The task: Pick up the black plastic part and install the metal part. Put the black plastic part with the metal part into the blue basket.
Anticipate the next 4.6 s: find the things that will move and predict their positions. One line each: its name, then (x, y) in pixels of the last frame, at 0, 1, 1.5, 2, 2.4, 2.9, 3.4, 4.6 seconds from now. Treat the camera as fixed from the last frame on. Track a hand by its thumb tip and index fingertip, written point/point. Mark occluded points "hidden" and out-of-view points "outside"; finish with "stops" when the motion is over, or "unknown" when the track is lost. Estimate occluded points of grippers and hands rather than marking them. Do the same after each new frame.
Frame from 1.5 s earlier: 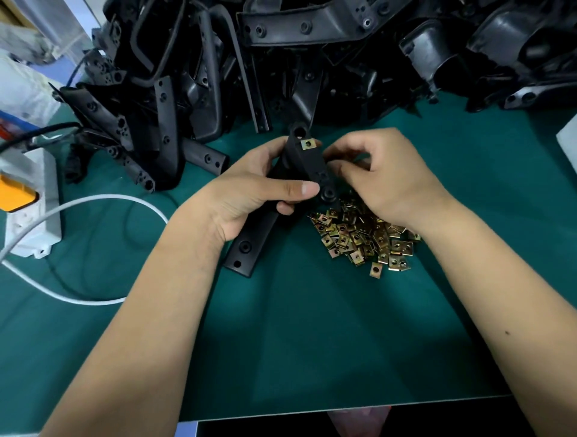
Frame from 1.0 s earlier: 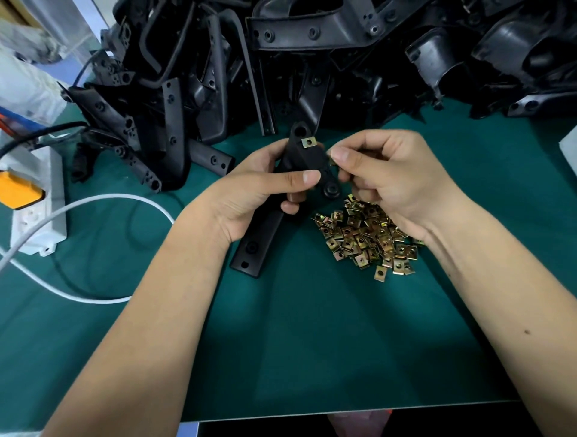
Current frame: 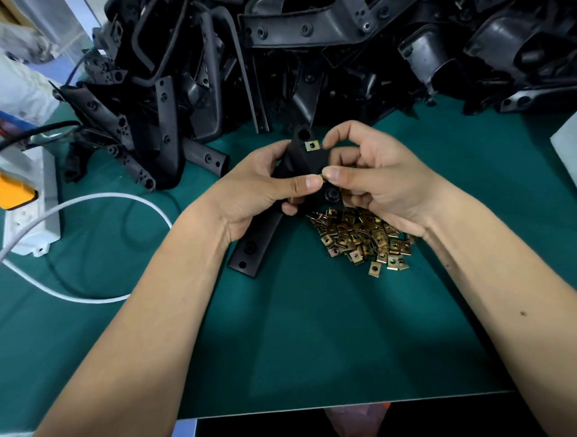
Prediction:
black plastic bracket: (278, 196) (288, 218) (288, 221) (293, 202) (312, 188) outside outside hidden
brass metal clip: (323, 178) (342, 206) (344, 206) hidden hidden hidden hidden hidden
left hand: (320, 182)/(321, 158) (335, 209)/(339, 183) (339, 210)/(338, 188) (336, 178)/(327, 168) (320, 128)/(322, 134) outside outside (397, 114)/(407, 108)
right hand: (323, 176)/(323, 152) (330, 169)/(344, 184) (330, 172)/(343, 183) (348, 125)/(331, 153) (343, 154)/(354, 156) outside outside (422, 170)/(438, 181)

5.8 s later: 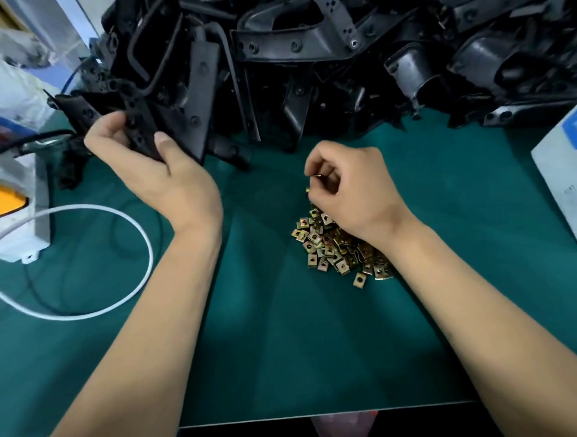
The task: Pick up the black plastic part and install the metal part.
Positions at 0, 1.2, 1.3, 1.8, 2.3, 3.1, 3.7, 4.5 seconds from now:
black plastic bracket: (180, 126) (262, 182) (260, 181) (253, 216) (253, 216) (250, 215) (242, 199) (239, 194)
brass metal clip: (316, 178) (321, 150) (324, 144) (319, 156) (305, 168) (297, 165) (260, 139) (253, 131)
left hand: (162, 146)/(136, 128) (264, 173)/(235, 151) (252, 172)/(224, 151) (277, 170)/(284, 166) (289, 175)/(306, 168) (288, 171)/(299, 174) (277, 172)/(278, 158) (275, 173)/(267, 147)
right hand: (314, 182)/(310, 181) (318, 161)/(319, 146) (324, 153)/(322, 154) (323, 161)/(318, 157) (309, 169)/(308, 167) (314, 155)/(319, 154) (305, 202)/(311, 193) (323, 164)/(320, 169)

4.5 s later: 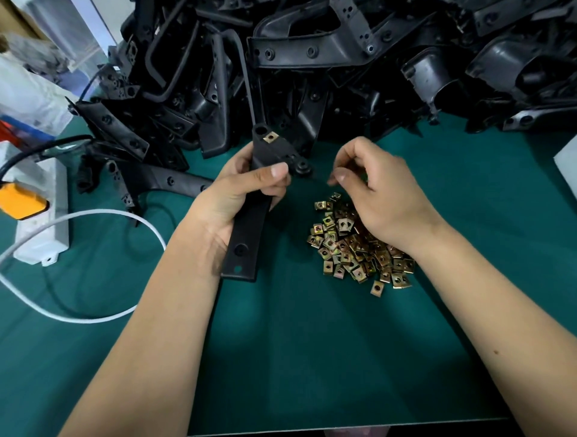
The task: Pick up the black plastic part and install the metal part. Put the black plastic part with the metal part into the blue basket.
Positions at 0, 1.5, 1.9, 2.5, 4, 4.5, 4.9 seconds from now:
black plastic bracket: (256, 200) (265, 212) (268, 219) (280, 201) outside outside hidden
brass metal clip: (270, 137) (294, 156) (301, 162) (294, 138) hidden hidden hidden
brass metal clip: hidden (321, 180) (321, 187) (318, 161) hidden hidden hidden
left hand: (292, 179)/(284, 153) (307, 196)/(303, 174) (318, 201)/(311, 180) (291, 151)/(302, 147) outside outside outside
right hand: (340, 170)/(336, 175) (326, 179)/(320, 176) (327, 185)/(325, 168) (329, 154)/(318, 173) outside outside outside

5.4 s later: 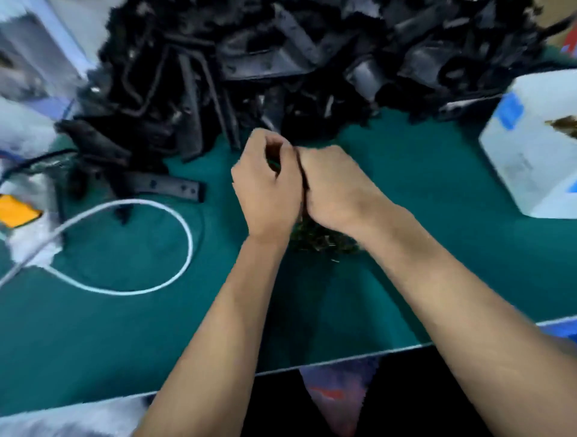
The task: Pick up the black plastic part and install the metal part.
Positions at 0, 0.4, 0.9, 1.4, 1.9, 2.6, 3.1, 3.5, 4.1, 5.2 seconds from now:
black plastic bracket: (144, 184) (126, 181) (169, 173) (247, 134) (253, 160) (253, 178) stops
brass metal clip: hidden hidden hidden hidden (298, 158) (297, 160) (290, 163) (292, 169) (295, 167) (282, 169)
left hand: (281, 149)/(287, 151) (169, 170)/(159, 168) (185, 185)/(148, 142) (268, 157)/(229, 111) (272, 164)/(249, 137) (299, 188)/(272, 153) (299, 190)/(269, 150) (300, 187)/(269, 150) (302, 185)/(270, 150) (295, 176)/(259, 147)
right hand: (306, 182)/(288, 171) (208, 224)/(220, 199) (220, 219)/(227, 205) (282, 219)/(286, 205) (296, 168)/(307, 163) (297, 168)/(288, 155) (294, 164)/(294, 162) (289, 161)/(291, 160) (293, 158)/(296, 158) (286, 164)/(280, 161)

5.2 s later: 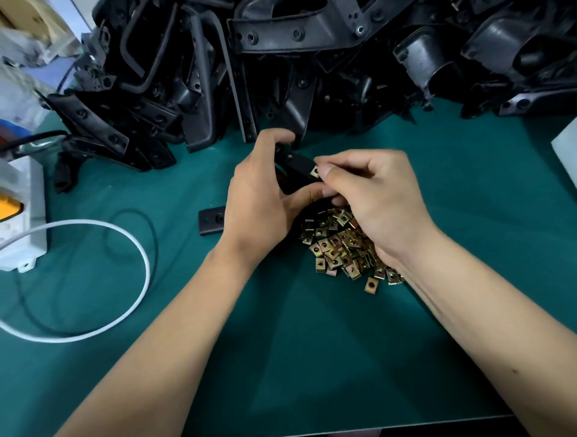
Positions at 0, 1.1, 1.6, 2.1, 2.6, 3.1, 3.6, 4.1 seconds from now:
black plastic bracket: (281, 180) (283, 185) (293, 184) (289, 185) (280, 184) (297, 189) stops
brass metal clip: (316, 171) (330, 180) (336, 185) (332, 189) (315, 164) hidden hidden hidden
brass metal clip: hidden (335, 161) (326, 160) (323, 163) (352, 141) (320, 167) (317, 173) (311, 177)
left hand: (332, 181)/(288, 140) (316, 170)/(290, 132) (329, 176)/(323, 156) (327, 171)/(321, 165) (328, 165)/(311, 147) (356, 202)/(321, 137) (356, 201)/(319, 135) (362, 205)/(318, 126)
right hand: (323, 165)/(315, 160) (338, 159)/(338, 159) (331, 154)/(330, 156) (330, 160)/(326, 162) (358, 145)/(356, 141) (326, 160)/(323, 164) (322, 169)/(321, 168) (316, 177)/(319, 147)

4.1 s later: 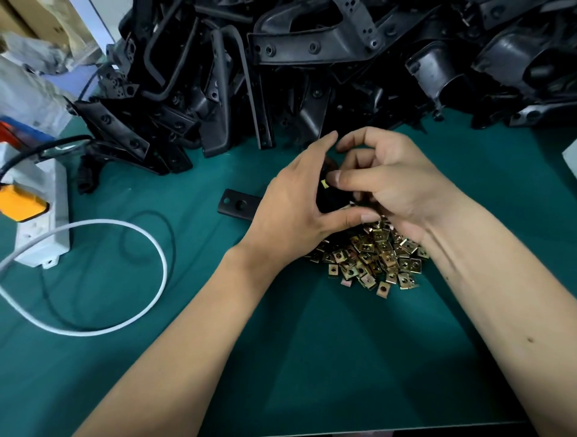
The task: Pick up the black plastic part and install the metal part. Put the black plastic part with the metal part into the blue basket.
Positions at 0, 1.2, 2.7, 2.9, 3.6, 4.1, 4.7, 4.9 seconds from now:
black plastic bracket: (316, 196) (325, 177) hidden hidden hidden hidden hidden hidden
black plastic bracket: (332, 45) (332, 45) (332, 45) (332, 45) outside outside (304, 211) (301, 210)
brass metal clip: (325, 183) (363, 167) hidden hidden hidden hidden hidden hidden
left hand: (376, 211)/(332, 135) (331, 186)/(313, 200) unknown
right hand: (330, 183)/(334, 155) (346, 178)/(366, 176) unknown

